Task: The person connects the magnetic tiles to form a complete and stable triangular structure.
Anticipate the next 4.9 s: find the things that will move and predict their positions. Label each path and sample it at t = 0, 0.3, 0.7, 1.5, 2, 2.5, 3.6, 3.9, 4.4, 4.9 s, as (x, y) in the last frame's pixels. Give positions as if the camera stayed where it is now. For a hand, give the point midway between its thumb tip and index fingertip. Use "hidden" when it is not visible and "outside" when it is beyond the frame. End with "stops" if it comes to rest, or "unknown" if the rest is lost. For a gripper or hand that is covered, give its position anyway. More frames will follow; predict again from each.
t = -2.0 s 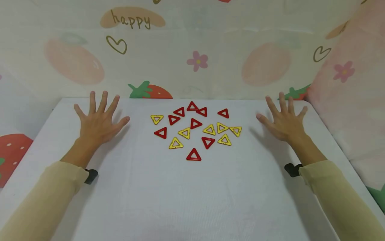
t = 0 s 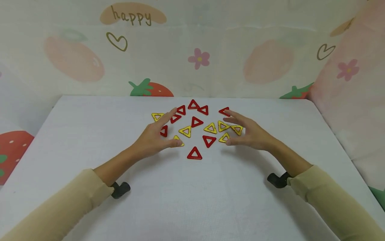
red triangular magnetic tile: (209, 141) (209, 141) (209, 141) (209, 141) (208, 144) (209, 147) (205, 153) stops
left hand: (179, 125) (185, 133) (190, 138) (191, 142) (191, 143) (191, 144) (192, 148) (192, 147) (190, 144) (191, 142)
right hand: (220, 126) (216, 131) (212, 132) (206, 136) (204, 137) (203, 140) (201, 147) stops

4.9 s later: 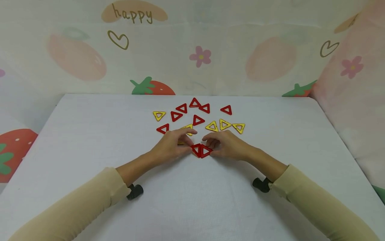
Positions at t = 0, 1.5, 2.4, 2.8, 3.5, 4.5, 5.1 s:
yellow triangular magnetic tile: (226, 137) (226, 137) (226, 137) (227, 137) (222, 140) (215, 145) (213, 146)
left hand: (192, 140) (196, 146) stops
right hand: (203, 146) (203, 146) (225, 134) (224, 134) (219, 137) (211, 140) (209, 141)

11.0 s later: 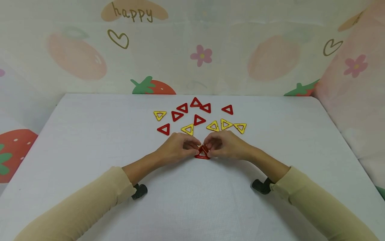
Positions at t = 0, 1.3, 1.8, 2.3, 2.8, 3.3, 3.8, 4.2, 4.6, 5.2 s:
yellow triangular magnetic tile: hidden hidden hidden hidden (178, 139) (178, 139) (179, 141) (179, 141) (180, 143) (183, 146)
left hand: (197, 147) (198, 149) (196, 148) (195, 147) (187, 134) (179, 131) (178, 134) (178, 135) (179, 137) (181, 139)

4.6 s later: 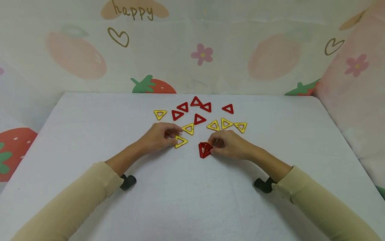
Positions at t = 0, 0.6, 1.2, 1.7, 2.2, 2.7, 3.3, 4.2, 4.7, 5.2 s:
yellow triangular magnetic tile: (180, 142) (183, 145) (186, 146) (188, 148) (190, 148) (191, 149) (193, 149) (193, 149) (194, 148) (196, 148)
left hand: (179, 136) (181, 138) (184, 140) (187, 140) (189, 141) (190, 143) (191, 144) (191, 143) (192, 141) (194, 140)

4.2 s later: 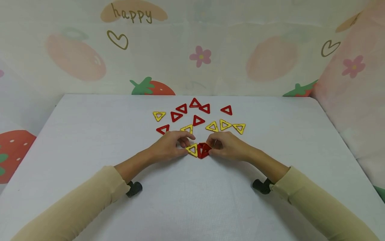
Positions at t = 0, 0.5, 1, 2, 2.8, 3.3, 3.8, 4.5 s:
red triangular magnetic tile: (204, 152) (204, 152) (204, 152) (204, 152) (203, 153) (203, 153) (202, 154) (201, 160)
left hand: (190, 144) (191, 142) (193, 141) (198, 141) (201, 143) (200, 144) (197, 147) (196, 153)

